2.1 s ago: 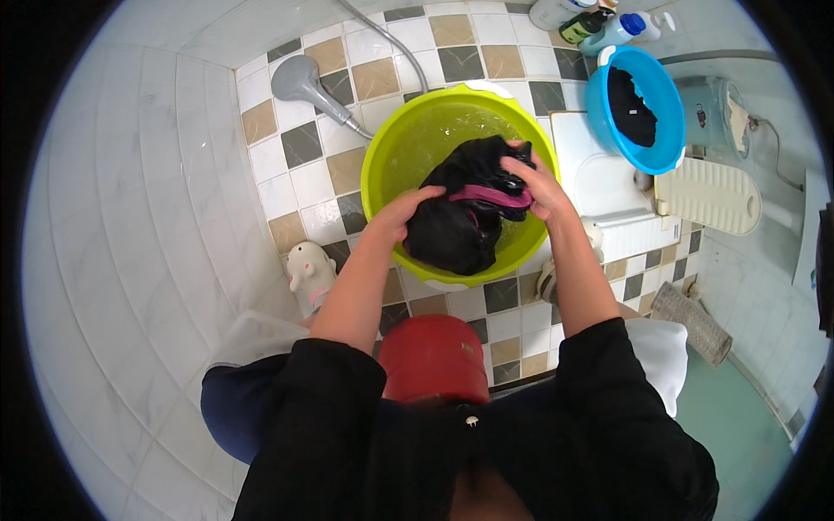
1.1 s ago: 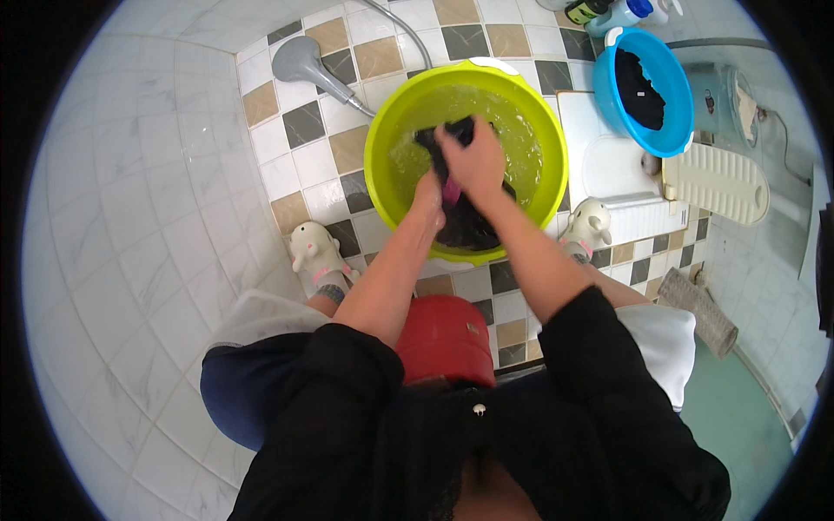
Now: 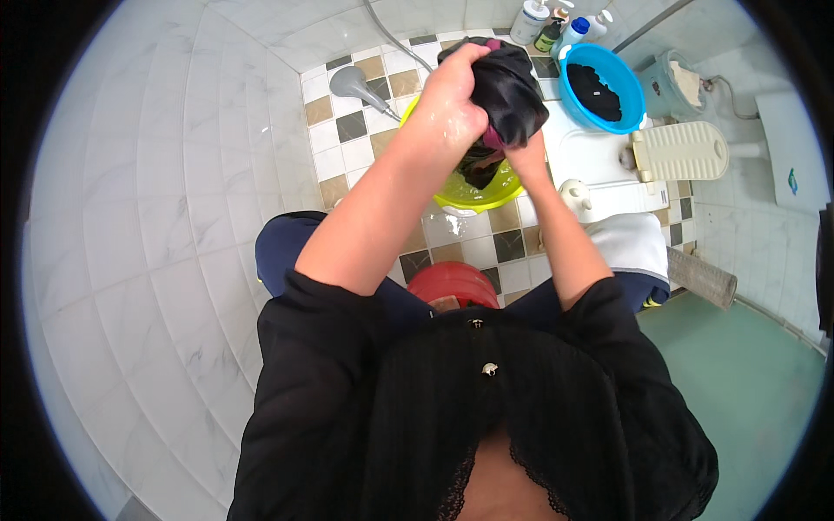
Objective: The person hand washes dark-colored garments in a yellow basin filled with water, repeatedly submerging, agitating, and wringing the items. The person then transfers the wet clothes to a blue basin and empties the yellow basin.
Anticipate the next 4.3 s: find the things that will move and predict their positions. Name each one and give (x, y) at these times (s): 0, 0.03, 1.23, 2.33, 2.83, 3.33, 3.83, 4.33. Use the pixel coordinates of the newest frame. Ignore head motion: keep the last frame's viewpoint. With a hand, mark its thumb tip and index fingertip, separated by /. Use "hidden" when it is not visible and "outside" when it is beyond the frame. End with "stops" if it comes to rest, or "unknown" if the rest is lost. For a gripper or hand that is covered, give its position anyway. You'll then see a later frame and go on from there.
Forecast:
black garment with pink stripes: (498, 104) (493, 102) (454, 134) (472, 137) (460, 119) (448, 156) (473, 102) (479, 105)
left hand: (484, 48)/(494, 53) (478, 43)/(488, 48) (507, 169)/(480, 105) (485, 163)/(479, 125) (463, 117)/(461, 77) (490, 113)/(494, 110) (493, 125)/(491, 82) (473, 106)/(462, 84)
right hand: (484, 139)/(504, 104) (491, 134)/(507, 102) (447, 79)/(457, 51) (522, 128)/(524, 111) (478, 96)/(467, 116) (494, 99)/(441, 99) (549, 35)/(528, 17) (500, 137)/(495, 149)

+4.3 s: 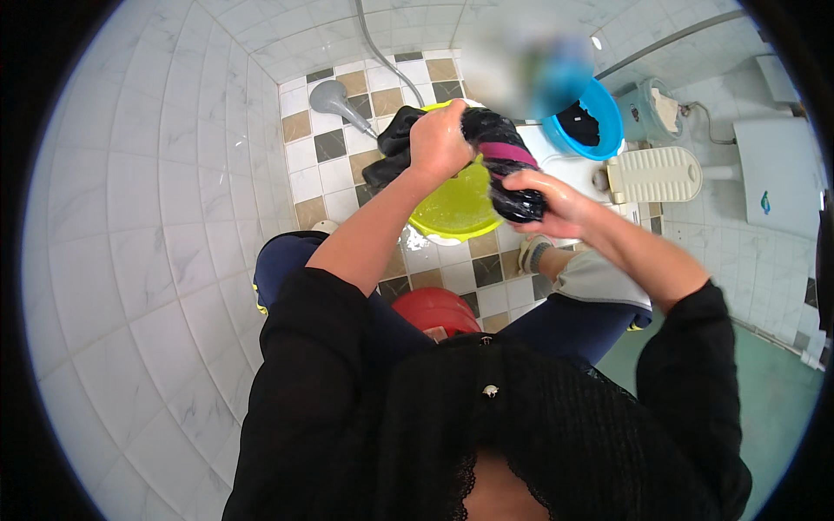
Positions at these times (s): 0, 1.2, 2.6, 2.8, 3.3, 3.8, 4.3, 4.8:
black garment with pink stripes: (485, 141) (470, 131) (447, 114) (457, 111) (477, 112) (482, 121) (468, 153) (482, 146)
left hand: (474, 139)/(465, 115) (495, 121)/(478, 115) (421, 55)/(462, 75) (419, 55)/(461, 69) (459, 84)/(482, 99) (512, 173)/(507, 144) (457, 137)/(462, 132) (456, 125)/(472, 133)
right hand: (510, 179)/(502, 189) (509, 199)/(534, 133) (498, 175)/(515, 157) (474, 178)/(442, 176) (549, 111)/(516, 98) (487, 151)/(486, 134) (507, 133)/(499, 120) (543, 127)/(502, 115)

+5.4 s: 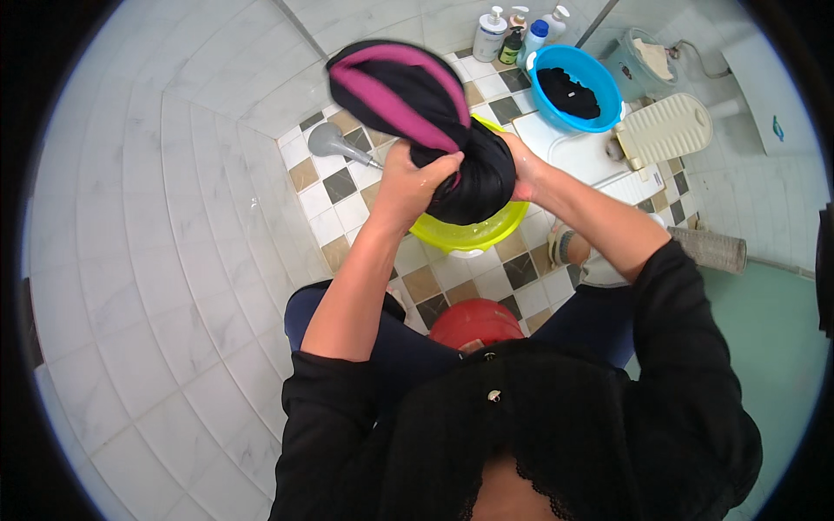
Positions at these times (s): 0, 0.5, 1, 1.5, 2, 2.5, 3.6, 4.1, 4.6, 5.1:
black garment with pink stripes: (437, 130) (432, 127) (418, 135) (445, 110) (531, 100) (574, 198) (502, 172) (577, 76) (437, 81) (437, 81)
blue plastic basin: (575, 89) (575, 89) (575, 89) (575, 89) (575, 89) (575, 89) (575, 89) (575, 89) (579, 93) (552, 102)
left hand: (460, 157)/(454, 135) (435, 133)/(440, 115) (414, 124)/(425, 113) (460, 137)/(451, 112) (507, 177)/(503, 143) (541, 230)/(534, 201) (496, 189)/(477, 162) (432, 163)/(425, 165) (396, 194)/(387, 180) (394, 224)/(383, 210)
right hand: (472, 132)/(447, 144) (449, 110)/(436, 155) (506, 116)/(440, 125) (508, 92)/(465, 96) (478, 131)/(474, 151) (474, 190)/(490, 192) (518, 159)/(491, 162) (598, 85)/(583, 95) (586, 122)/(580, 128) (551, 141)/(548, 143)

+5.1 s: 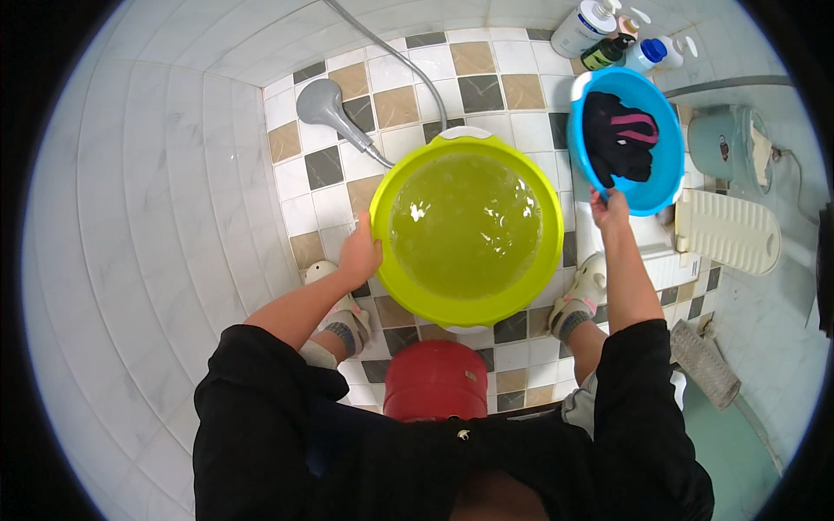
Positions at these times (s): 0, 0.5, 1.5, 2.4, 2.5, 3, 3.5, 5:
yellow plastic basin: (467, 232) (461, 241) (461, 241) (461, 241) (461, 241) (461, 241) (461, 241) (441, 220)
blue plastic basin: (627, 141) (523, 92) (500, 82) stops
gray handheld shower head: (330, 111) (330, 111) (379, 59) (499, 87) stops
left hand: (378, 242)/(369, 221) (370, 219)/(359, 234) (333, 116)/(325, 105) (442, 155)/(439, 121) (440, 186)/(441, 145) (370, 253)/(367, 206) (344, 239)/(340, 187) unknown
right hand: (606, 189)/(601, 189) (553, 158)/(554, 154) (539, 139)/(546, 139) (553, 83)/(555, 91) (534, 2)/(529, 13) unknown

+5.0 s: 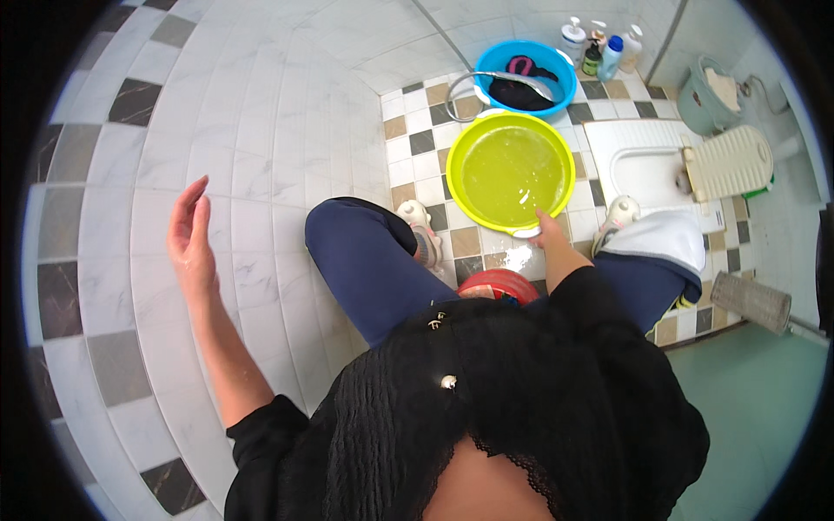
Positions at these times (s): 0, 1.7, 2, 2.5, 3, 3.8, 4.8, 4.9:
yellow plastic basin: (511, 173) (524, 176) (512, 171) (517, 176) (522, 181) (522, 181) (540, 163) (540, 159)
left hand: (205, 188)/(207, 169) (186, 199)/(154, 185) (183, 159)/(153, 148) (265, 171)/(242, 152) (281, 188)/(270, 170) (418, 172)/(408, 144) (478, 168)/(488, 179) (477, 169)/(489, 175)
right hand: (545, 204)/(540, 206) (531, 179)/(536, 181) (527, 171)/(533, 171) (552, 199)/(559, 205) (553, 193)/(555, 199) (547, 167)/(543, 172) (561, 130)/(561, 137) (556, 127)/(558, 135)

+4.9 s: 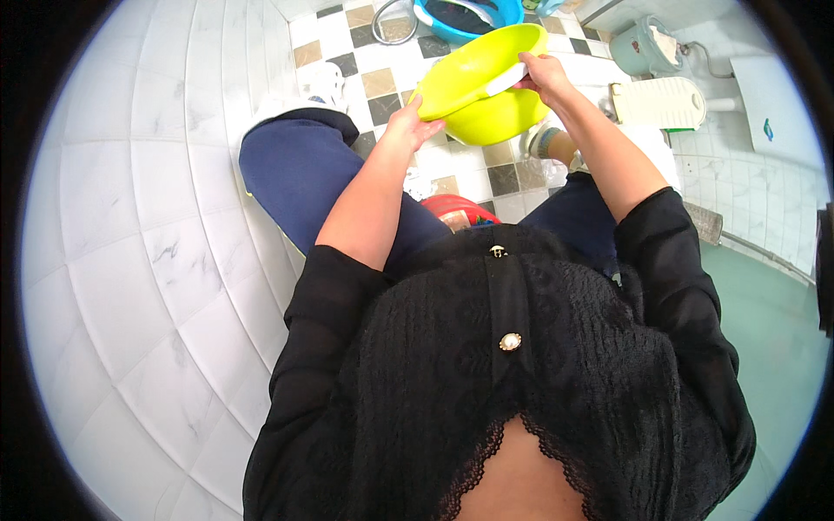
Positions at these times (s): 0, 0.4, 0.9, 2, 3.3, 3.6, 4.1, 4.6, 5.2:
yellow plastic basin: (482, 85) (465, 75) (467, 77) (466, 45) (460, 58) (465, 56) (462, 58) (471, 61) (515, 88)
left hand: (419, 96)/(427, 103) (405, 97)/(407, 99) (410, 91)/(411, 91) (394, 46)/(397, 44) (392, 50)/(395, 48) (396, 52)/(398, 50) (394, 54)/(396, 53) (401, 67)/(406, 68) (391, 74)/(399, 70)
right hand: (519, 54)/(516, 62) (508, 47)/(504, 54) (528, 72)/(520, 77) (534, 26)/(525, 28) (529, 30)/(523, 34) (532, 33)/(526, 38) (528, 33)/(523, 37) (537, 41)/(531, 45) (525, 67)/(527, 77)

